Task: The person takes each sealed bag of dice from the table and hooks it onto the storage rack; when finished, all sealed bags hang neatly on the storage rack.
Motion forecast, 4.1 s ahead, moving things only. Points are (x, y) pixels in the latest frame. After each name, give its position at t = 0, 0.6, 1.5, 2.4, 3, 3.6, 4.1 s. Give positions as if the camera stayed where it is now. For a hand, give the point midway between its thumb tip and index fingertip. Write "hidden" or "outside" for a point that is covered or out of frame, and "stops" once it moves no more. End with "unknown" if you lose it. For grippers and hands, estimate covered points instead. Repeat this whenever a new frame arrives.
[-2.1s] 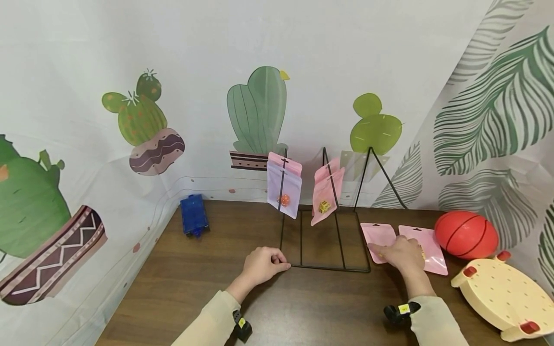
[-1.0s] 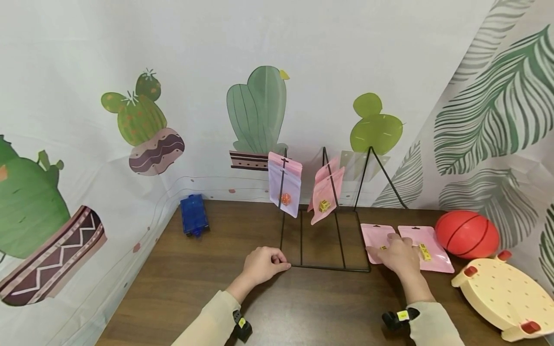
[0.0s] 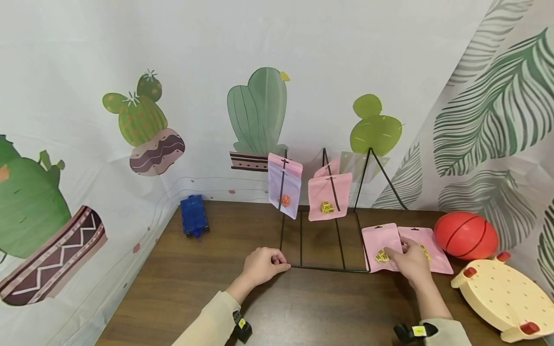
pink bag of yellow dice: (383, 248) (390, 245) (406, 239) (390, 214) (380, 194) (375, 184) (373, 181)
right hand: (395, 244) (403, 246) (420, 242) (406, 215) (395, 194) (390, 190) (397, 206)

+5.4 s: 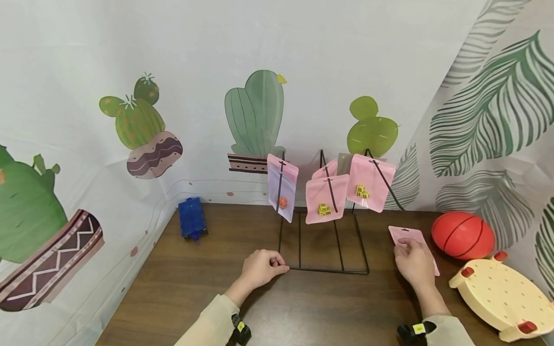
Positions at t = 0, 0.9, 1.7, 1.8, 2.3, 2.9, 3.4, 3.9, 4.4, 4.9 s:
pink bag of yellow dice: (413, 249) (395, 252) (398, 256) (398, 255) (398, 255) (402, 251) (401, 253) (405, 246) (403, 239) (393, 226)
right hand: (402, 245) (402, 246) (410, 248) (411, 248) (405, 254) (404, 252) (402, 256) (407, 251) (405, 243) (398, 231)

